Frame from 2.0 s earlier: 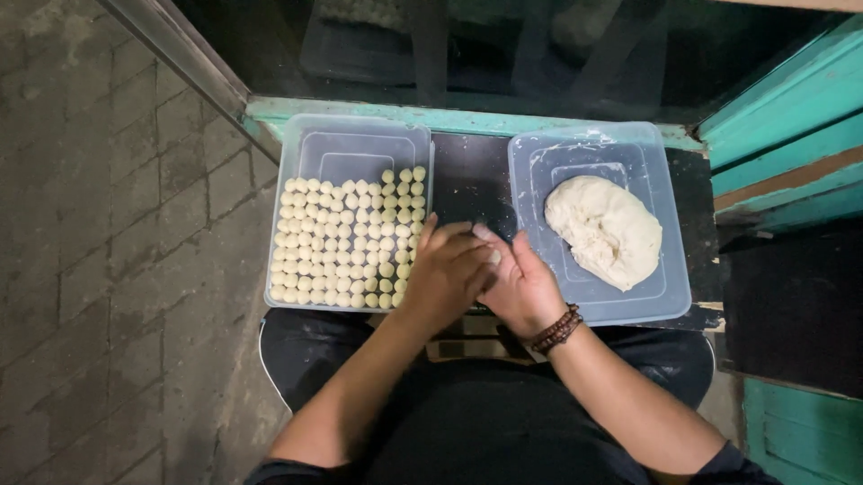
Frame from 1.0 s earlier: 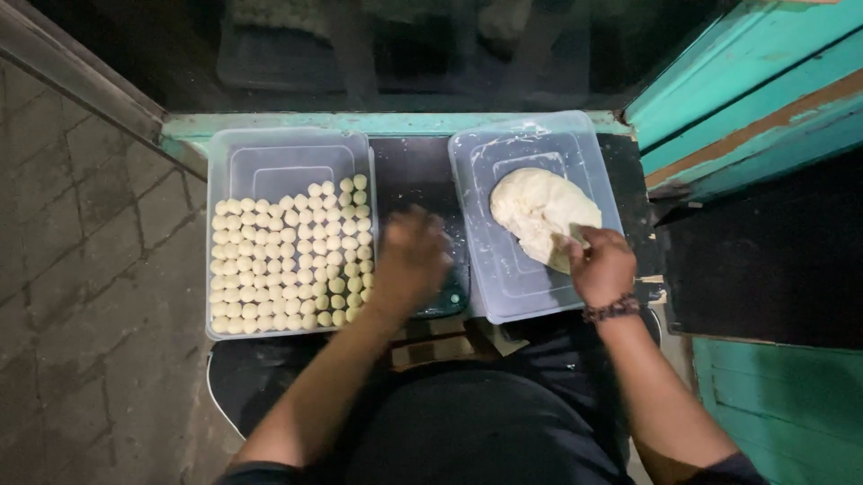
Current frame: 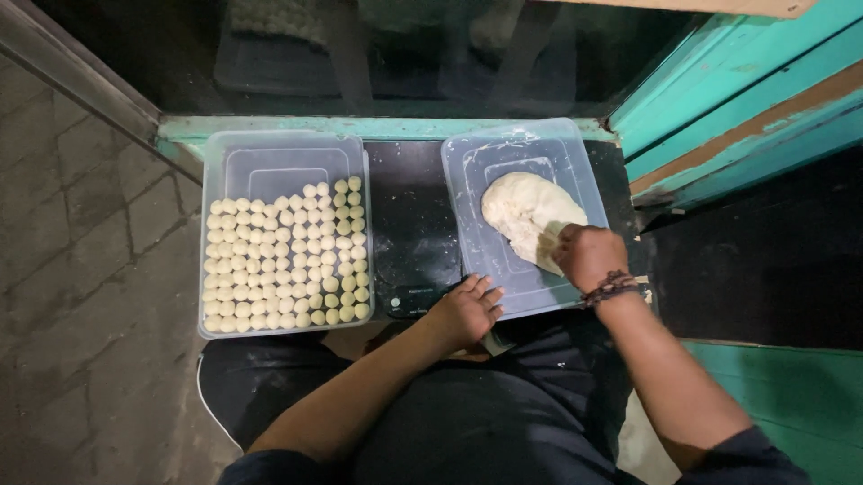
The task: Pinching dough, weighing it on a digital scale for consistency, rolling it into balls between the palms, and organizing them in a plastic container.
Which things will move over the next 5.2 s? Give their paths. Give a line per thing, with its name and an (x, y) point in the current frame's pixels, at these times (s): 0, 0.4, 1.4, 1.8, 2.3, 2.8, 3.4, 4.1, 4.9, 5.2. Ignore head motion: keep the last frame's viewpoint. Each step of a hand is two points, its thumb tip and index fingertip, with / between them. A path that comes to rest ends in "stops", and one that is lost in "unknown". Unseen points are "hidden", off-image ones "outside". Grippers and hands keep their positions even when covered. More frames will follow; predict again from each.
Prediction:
small dough piece: hidden hidden (503, 241) (433, 254) (429, 255) (429, 255) (425, 253) hidden hidden hidden
left hand: (492, 321)/(503, 308) (486, 322)/(504, 306) (487, 321)/(503, 306) (499, 355)/(495, 330) (456, 350)/(450, 335) (450, 339)/(443, 334) (410, 293)/(411, 283) (472, 307)/(465, 244) (496, 315)/(483, 221) (511, 344)/(523, 264)
right hand: (565, 250)/(565, 238) (573, 251)/(579, 242) (508, 245)/(505, 234) (431, 250)/(428, 249) (480, 230)/(484, 231) (504, 223)/(504, 224) (425, 261)/(419, 249) (443, 242)/(396, 267) (521, 341)/(511, 255) (475, 233)/(433, 239)

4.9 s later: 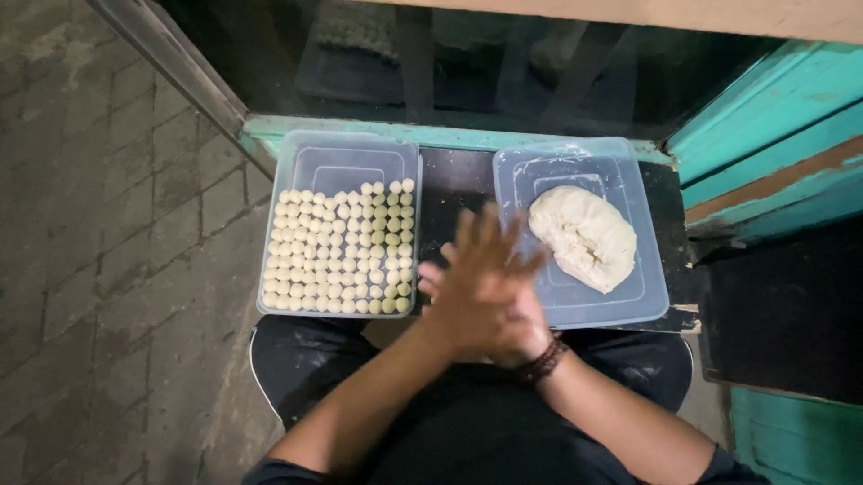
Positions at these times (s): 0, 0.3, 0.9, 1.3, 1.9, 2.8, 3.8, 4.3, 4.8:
small dough piece: hidden hidden hidden hidden hidden hidden (480, 265) (355, 182) (355, 185)
left hand: (534, 314)/(530, 223) (547, 345)/(565, 269) (556, 361)/(571, 276) (548, 340)/(559, 256) (557, 365)/(570, 279) (547, 339)/(553, 258) (487, 276)/(484, 257) (362, 190)/(356, 179) (430, 223)/(415, 208)
right hand: (557, 341)/(554, 256) (520, 238)/(478, 241) (566, 239)/(502, 239) (552, 247)/(494, 250) (529, 255)/(486, 262) (490, 272)/(473, 284) (499, 239)/(456, 234) (537, 256)/(523, 248) (624, 271)/(629, 263)

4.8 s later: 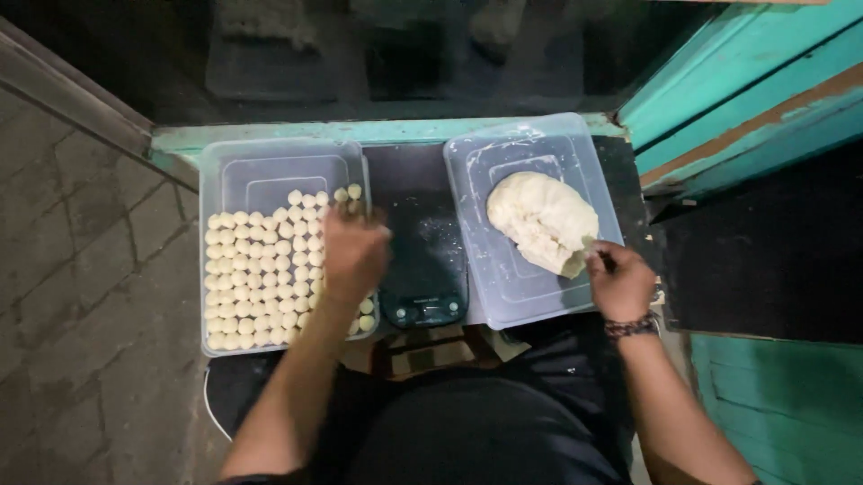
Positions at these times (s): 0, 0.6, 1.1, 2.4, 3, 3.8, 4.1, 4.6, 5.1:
small dough piece: hidden hidden hidden hidden (548, 277) (432, 265) stops
left hand: (386, 231)/(367, 217) (504, 333)/(508, 318) (507, 325)/(509, 319) (499, 328)/(511, 316) (501, 326)/(512, 316) (484, 354)/(470, 356) (450, 349)/(440, 352) (437, 348)/(434, 352) (430, 347)/(432, 346)
right hand: (591, 254)/(595, 246) (582, 252)/(581, 242) (569, 249)/(572, 238) (562, 265)/(583, 253) (546, 281)/(551, 272) (438, 260)/(441, 252) (473, 252)/(471, 250) (517, 223)/(519, 216) (435, 265)/(436, 266)

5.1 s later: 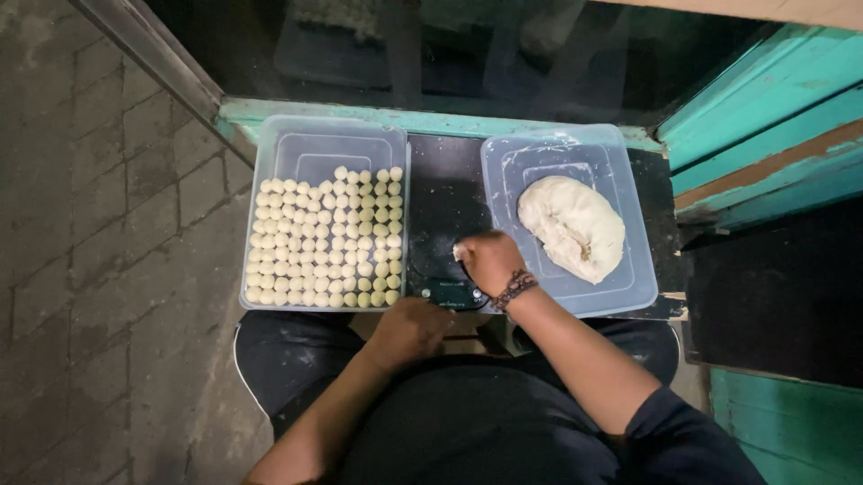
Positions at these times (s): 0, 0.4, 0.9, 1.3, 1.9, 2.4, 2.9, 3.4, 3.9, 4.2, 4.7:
small dough piece: (457, 252) (460, 250) (443, 244) (438, 270) hidden hidden hidden hidden hidden hidden hidden
left hand: (450, 324)/(452, 324) (437, 313)/(440, 312) (433, 248)/(433, 225) (424, 236)/(435, 208) (554, 370)/(573, 280) (533, 319)/(532, 234) (554, 365)/(568, 273) (528, 300)/(520, 217) (545, 326)/(550, 241) (542, 331)/(540, 248) (547, 326)/(550, 239)
right hand: (462, 252)/(463, 254) (469, 245)/(464, 239) (446, 255)/(452, 230) (442, 276)/(430, 266) (554, 234)/(484, 220) (542, 231)/(481, 279) (543, 222)/(495, 258) (539, 219)/(505, 241) (532, 227)/(478, 211) (539, 219)/(486, 217) (549, 240)/(491, 204)

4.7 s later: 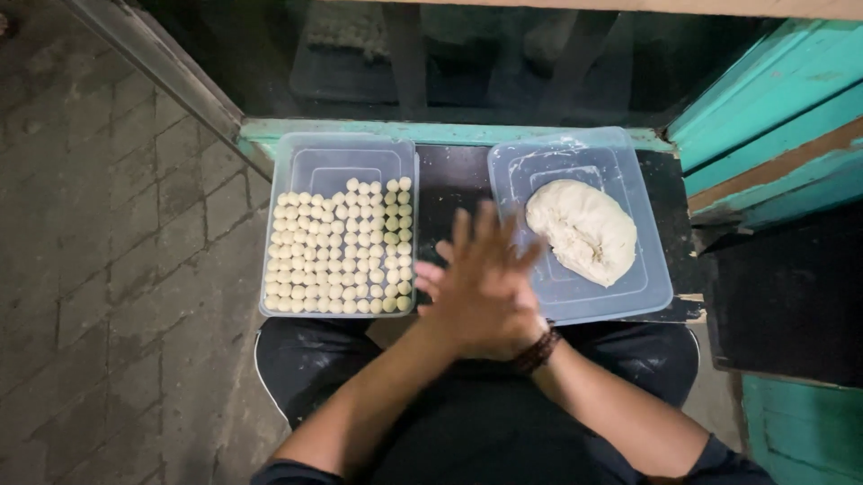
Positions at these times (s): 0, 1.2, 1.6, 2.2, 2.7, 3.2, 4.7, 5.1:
small dough piece: hidden hidden hidden (480, 263) (339, 185) hidden (340, 186) (340, 186)
left hand: (549, 331)/(551, 245) (547, 328)/(545, 252) (537, 327)/(536, 240) (491, 269)/(488, 253) (342, 192)/(341, 193) (374, 200)/(369, 180) (535, 326)/(542, 319) (532, 326)/(542, 319)
right hand: (546, 246)/(488, 213) (544, 278)/(539, 219) (491, 260)/(470, 234) (503, 235)/(459, 229) (548, 254)/(526, 245) (626, 273)/(630, 269) (624, 277)/(631, 269) (590, 268)/(601, 263)

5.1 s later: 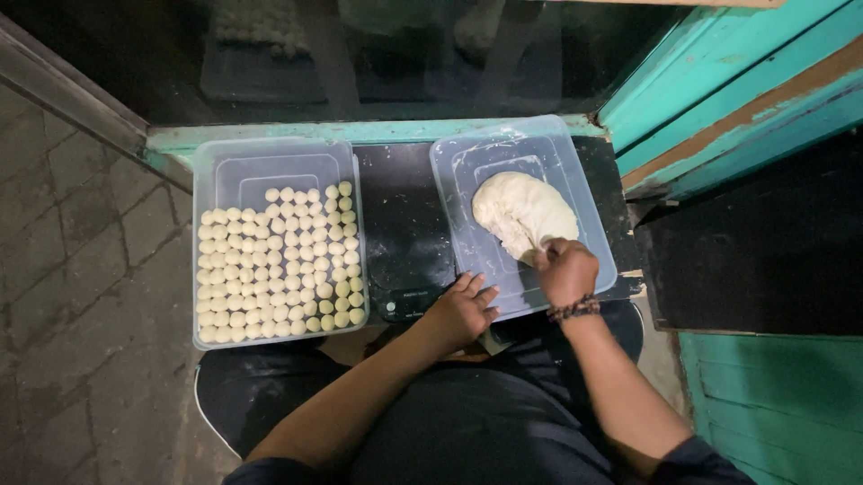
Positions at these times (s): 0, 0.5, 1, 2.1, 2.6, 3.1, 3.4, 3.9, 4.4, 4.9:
small dough piece: hidden hidden (549, 267) (419, 261) (424, 262) (424, 262) (424, 264) (424, 261) (416, 263) hidden
left hand: (489, 318)/(498, 310) (489, 318)/(499, 310) (488, 318)/(499, 310) (481, 345)/(476, 340) (476, 353)/(482, 340) (483, 355)/(494, 328) (480, 354)/(495, 331) (466, 350)/(470, 337) (439, 346)/(444, 337) (413, 262)/(411, 237)
right hand: (538, 254)/(548, 248) (563, 247)/(570, 248) (544, 275)/(549, 270) (418, 265)/(419, 263) (518, 218)/(514, 211) (484, 234)/(488, 231) (427, 263)/(424, 267) (438, 252)/(426, 248) (425, 270)/(417, 266) (394, 281)/(399, 276)

